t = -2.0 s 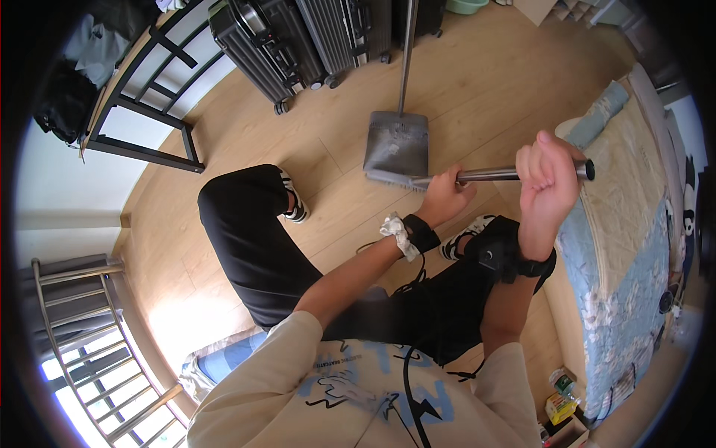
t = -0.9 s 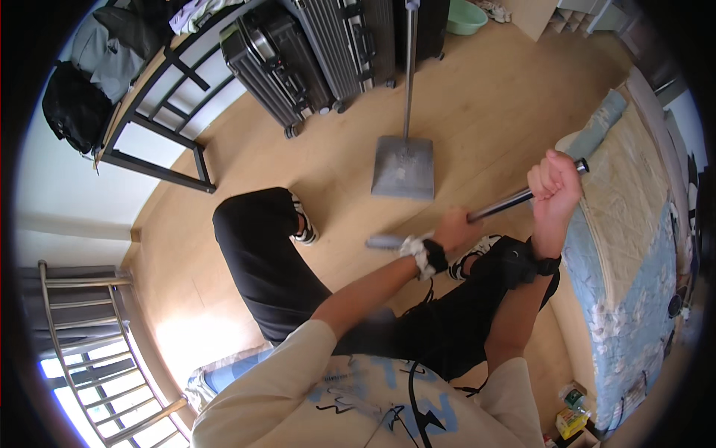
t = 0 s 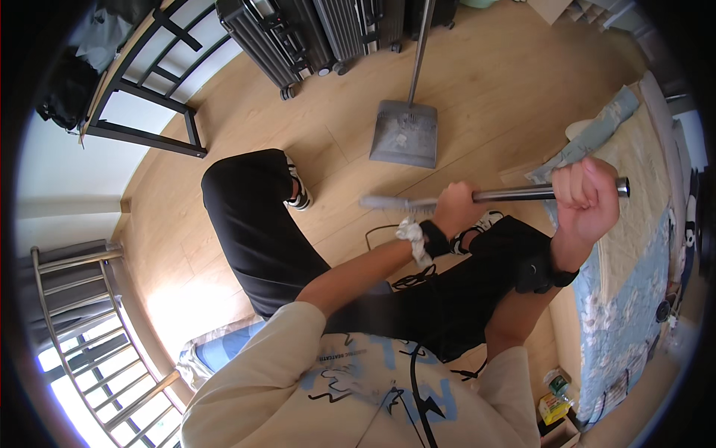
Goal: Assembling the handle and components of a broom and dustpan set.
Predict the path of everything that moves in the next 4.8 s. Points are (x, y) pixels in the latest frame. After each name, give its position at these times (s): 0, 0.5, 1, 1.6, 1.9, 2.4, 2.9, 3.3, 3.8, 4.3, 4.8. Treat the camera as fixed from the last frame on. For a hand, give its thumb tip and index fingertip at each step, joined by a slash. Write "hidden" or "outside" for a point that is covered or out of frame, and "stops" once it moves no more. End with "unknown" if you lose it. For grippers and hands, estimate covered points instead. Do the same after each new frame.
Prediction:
broom with metal handle and gray head: (488, 196) (488, 195) (478, 182) (473, 161) (485, 184) (471, 202) (467, 206) (474, 191) (473, 195) (465, 177) (462, 198)
left hand: (483, 195)/(475, 197) (483, 199)/(476, 206) (475, 183)/(467, 185) (461, 169)/(450, 171) (468, 184)/(452, 192) (462, 205)/(448, 215) (461, 211)/(447, 221) (465, 198)/(451, 201) (469, 202)/(457, 201) (461, 182)/(449, 185) (461, 210)/(446, 217)
right hand: (594, 160)/(596, 200) (585, 138)/(590, 179) (568, 149)/(571, 187) (548, 137)/(550, 177) (562, 126)/(565, 166) (546, 132)/(557, 171) (538, 138)/(552, 178) (549, 154)/(557, 196) (545, 153)/(551, 190) (539, 123)/(543, 153) (516, 120)/(531, 152)

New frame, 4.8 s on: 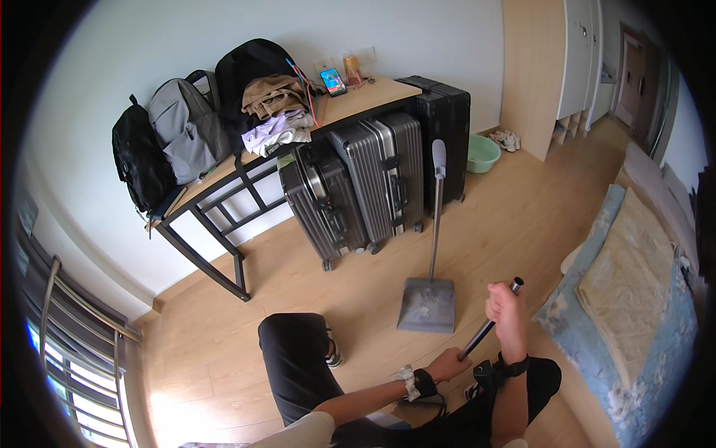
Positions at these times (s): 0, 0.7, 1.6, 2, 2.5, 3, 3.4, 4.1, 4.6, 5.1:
broom with metal handle and gray head: (468, 349) (467, 328) (472, 349) (474, 344) (472, 345) (470, 335) (466, 332) (468, 335) (468, 341) (465, 333)
left hand: (471, 360)/(460, 368) (468, 335)/(460, 339) (475, 353)/(465, 359) (476, 346)/(466, 351) (475, 349)/(465, 356) (473, 339)/(463, 343) (470, 335)/(462, 339) (472, 337)/(463, 341) (471, 346)/(460, 351) (470, 338)/(461, 342)
right hand: (495, 286)/(508, 304) (508, 284)/(517, 302) (509, 289)/(521, 309) (518, 294)/(528, 315) (515, 295)/(524, 315) (511, 296)/(520, 316) (501, 292)/(510, 311) (507, 300)/(515, 324) (502, 297)/(510, 317) (508, 291)/(514, 312)

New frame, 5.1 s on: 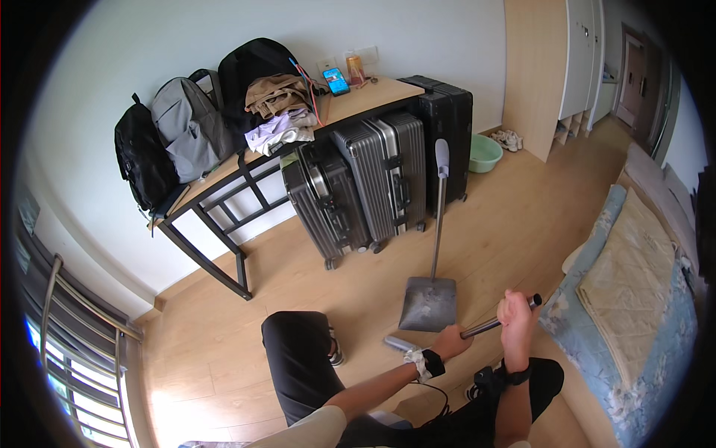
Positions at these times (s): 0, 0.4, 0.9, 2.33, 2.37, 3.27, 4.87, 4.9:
broom with metal handle and gray head: (469, 333) (471, 348) (481, 347) (485, 325) (485, 327) (479, 342) (479, 347) (479, 349)
left hand: (473, 338)/(464, 342) (472, 354)/(463, 359) (483, 348)/(476, 353) (484, 327)/(481, 328) (484, 329)/(481, 331) (482, 351)/(476, 354) (482, 354)/(470, 356) (482, 356)/(469, 359)
right hand: (512, 291)/(518, 312) (507, 284)/(516, 302) (526, 286)/(534, 305) (531, 294)/(540, 320) (534, 296)/(542, 322) (520, 287)/(532, 309) (523, 297)/(530, 318) (521, 295)/(529, 314)

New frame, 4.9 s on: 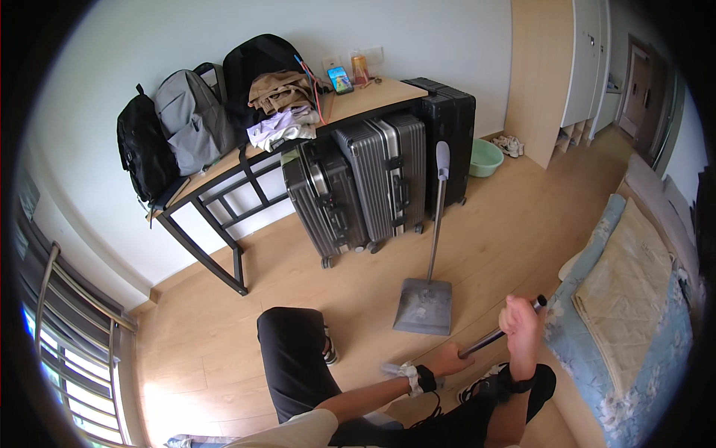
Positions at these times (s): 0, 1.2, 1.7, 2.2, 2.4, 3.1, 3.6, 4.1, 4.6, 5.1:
left hand: (472, 358)/(459, 360) (468, 353)/(462, 359) (467, 348)/(461, 353) (470, 341)/(464, 347) (467, 347)/(460, 354) (475, 340)/(468, 347) (467, 340)/(461, 344) (464, 348)/(457, 354) (462, 350)/(455, 356) (460, 353)/(453, 359)
right hand: (511, 297)/(519, 316) (510, 287)/(520, 306) (516, 294)/(527, 314) (523, 295)/(532, 318) (512, 284)/(521, 306) (523, 286)/(528, 302) (508, 290)/(517, 309) (502, 290)/(508, 309) (501, 292)/(509, 311) (498, 294)/(506, 316)

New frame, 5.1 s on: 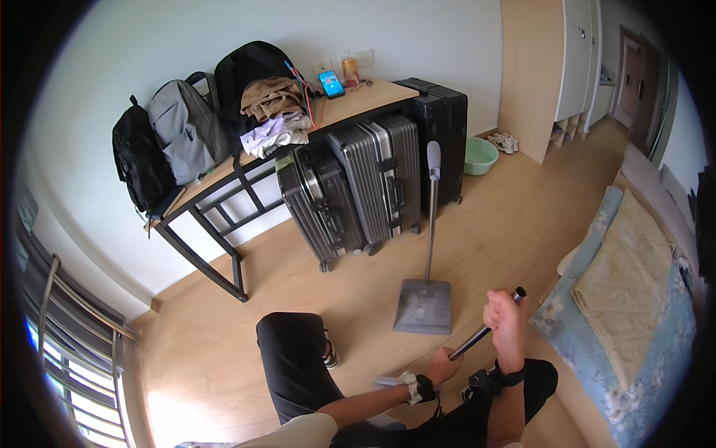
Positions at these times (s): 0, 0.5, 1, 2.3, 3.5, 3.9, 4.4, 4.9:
broom with metal handle and gray head: (459, 352) (458, 351) (455, 348) (455, 335) (458, 336) (455, 352) stops
left hand: (461, 353)/(454, 359) (462, 351)/(455, 358) (457, 349)/(453, 352) (456, 338)/(450, 344) (460, 340)/(454, 345) (459, 357)/(450, 364) stops

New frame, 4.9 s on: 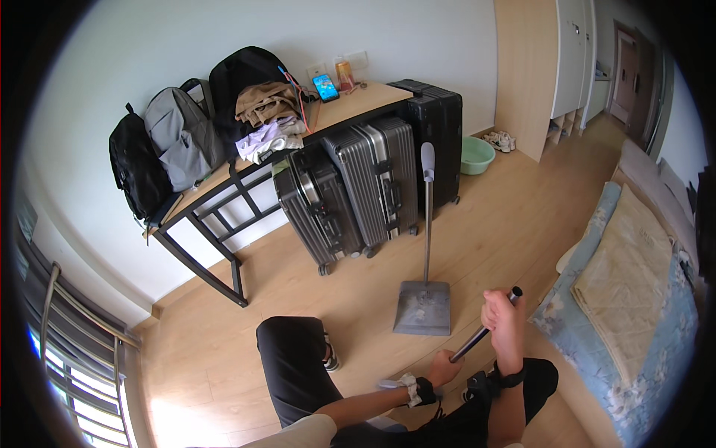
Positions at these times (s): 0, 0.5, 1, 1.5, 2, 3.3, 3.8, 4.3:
broom with metal handle and gray head: (459, 354) (461, 354) (461, 354) (459, 356) (457, 356) (458, 338) (457, 343) (459, 349)
left hand: (463, 355)/(455, 362) (465, 355)/(457, 362) (463, 354)/(456, 361) (463, 358)/(454, 364) (461, 357)/(454, 362) (466, 341)/(462, 345) (463, 344)/(457, 350) (462, 352)/(454, 359)

